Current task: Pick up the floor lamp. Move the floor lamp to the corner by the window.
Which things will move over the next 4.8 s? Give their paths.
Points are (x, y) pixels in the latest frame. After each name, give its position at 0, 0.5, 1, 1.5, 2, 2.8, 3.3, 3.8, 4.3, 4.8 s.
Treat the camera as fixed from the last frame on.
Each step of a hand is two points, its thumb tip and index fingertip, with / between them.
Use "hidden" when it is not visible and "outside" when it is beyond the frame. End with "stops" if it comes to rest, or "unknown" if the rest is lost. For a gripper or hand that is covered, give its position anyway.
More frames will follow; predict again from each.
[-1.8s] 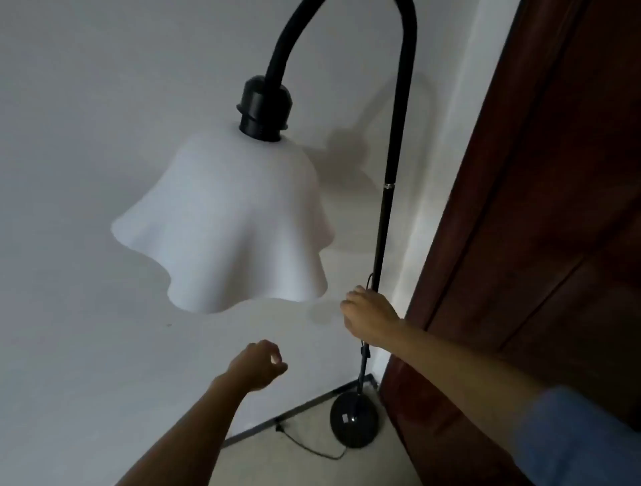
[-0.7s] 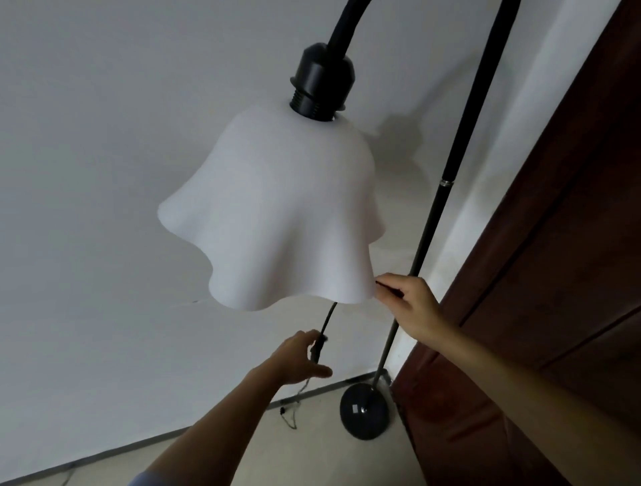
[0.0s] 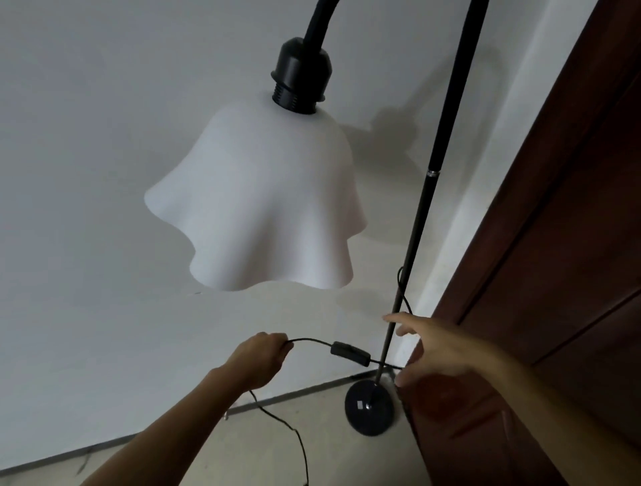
black floor lamp with white shade: (422, 210) (422, 210) (422, 210) (422, 210) (422, 210) (237, 228) outside hidden hidden hidden
black lamp cord with switch and plug: (301, 340) (301, 369) (299, 347) (274, 405) (291, 418) (254, 474) outside outside hidden hidden
left hand: (292, 340)/(280, 356) (285, 351)/(274, 368) (234, 379)/(212, 413) (201, 409)/(170, 443) (246, 417)/(216, 446) (150, 483)/outside outside unknown
right hand: (395, 387)/(381, 317) (313, 411)/(319, 405) (451, 314)/(453, 318) (400, 414)/(402, 428) (409, 275)/(419, 268) (225, 254)/(266, 272) outside unknown

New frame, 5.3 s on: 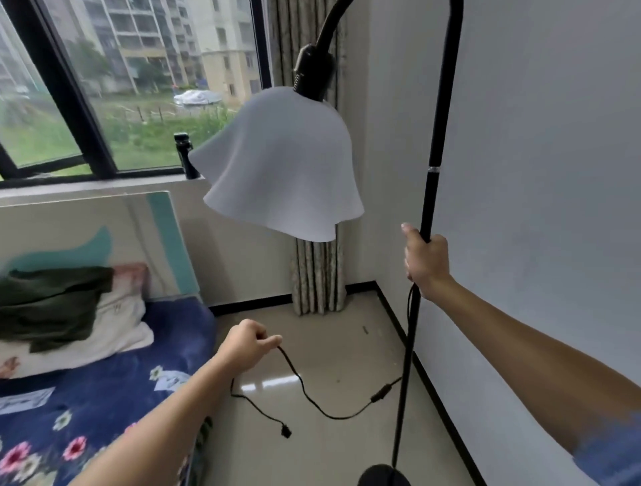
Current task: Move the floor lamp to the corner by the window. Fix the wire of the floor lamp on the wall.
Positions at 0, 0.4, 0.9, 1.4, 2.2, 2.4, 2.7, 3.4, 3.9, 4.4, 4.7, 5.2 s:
black floor lamp with white shade: (429, 205) (379, 164) (369, 137) (359, 144) (356, 154) stops
black lamp cord with switch and plug: (325, 415) (303, 294) (316, 230) (327, 207) (333, 218) (340, 233) (366, 247) (387, 298) (394, 291) (394, 276) (393, 281) (403, 281)
left hand: (280, 339)/(252, 349) (284, 253)/(271, 258) (299, 208)/(291, 213) (310, 196)/(306, 198) (320, 219)/(318, 214) (330, 230)/(328, 225) (354, 246)/(352, 244) (377, 309)/(377, 310) (389, 312)/(389, 314) (388, 310)/(387, 310) (388, 312)/(390, 313) (396, 289)/(397, 286)
right hand: (404, 225)/(425, 251) (366, 177)/(374, 191) (356, 147)/(364, 154) (351, 149)/(357, 155) (363, 192)/(367, 193) (378, 221)/(381, 224) (394, 260)/(395, 265) (393, 327)/(393, 332) (402, 331)/(404, 334) (400, 303)/(402, 304) (399, 304)/(400, 303) (411, 302)/(408, 304)

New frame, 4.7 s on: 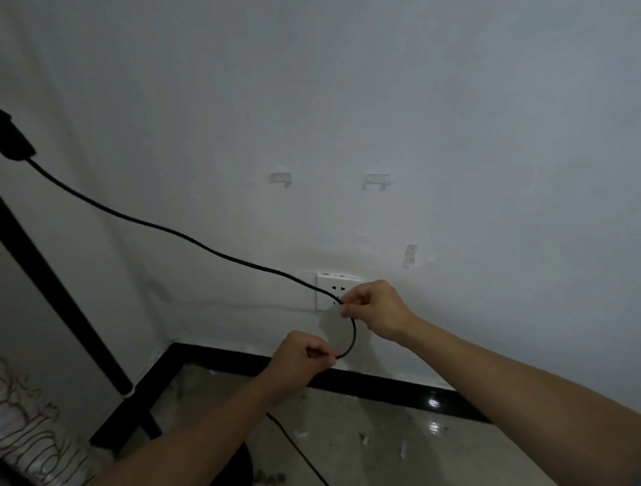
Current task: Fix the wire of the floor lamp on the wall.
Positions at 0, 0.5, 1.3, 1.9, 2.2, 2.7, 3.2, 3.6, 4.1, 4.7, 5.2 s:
black lamp cord with switch and plug: (270, 271) (293, 250) (267, 192) (253, 171) (251, 167) (281, 178) (294, 180) (295, 180) (290, 177) (312, 184) (318, 178)
left hand: (334, 358)/(337, 355) (307, 275)/(297, 270) (264, 207)/(263, 211) (245, 177)/(244, 171) (249, 174)/(249, 168) (279, 203)/(284, 189) (331, 227)/(332, 222) (352, 203)/(346, 212) (339, 183)/(333, 199) (342, 207)/(340, 199) (406, 333)/(415, 345)
right hand: (340, 310)/(341, 307) (360, 279)/(359, 288) (290, 162)/(291, 169) (292, 168)/(296, 172) (299, 187)/(300, 188) (355, 290)/(359, 288) (408, 237)/(413, 248) (403, 165)/(403, 169) (412, 171)/(415, 177) (406, 242)/(405, 249) (432, 246)/(431, 250)

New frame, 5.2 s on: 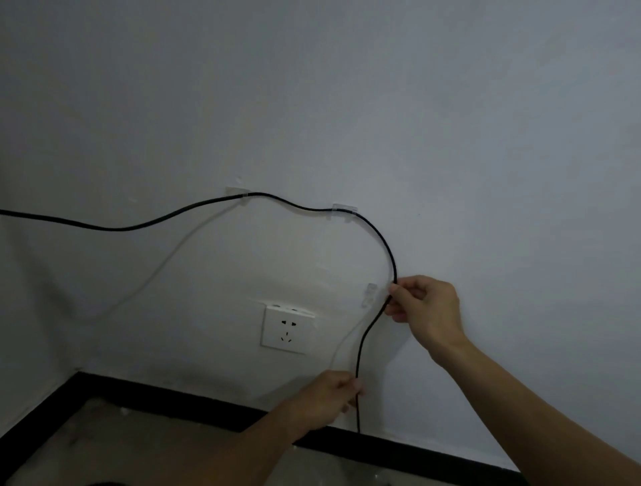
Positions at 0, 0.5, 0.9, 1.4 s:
left hand: (358, 380)/(366, 394) (366, 398)/(366, 425) (374, 399)/(373, 429) (346, 405)/(340, 421)
right hand: (393, 286)/(391, 291) (367, 282)/(369, 278) (372, 295)/(385, 293) (365, 314)/(368, 315)

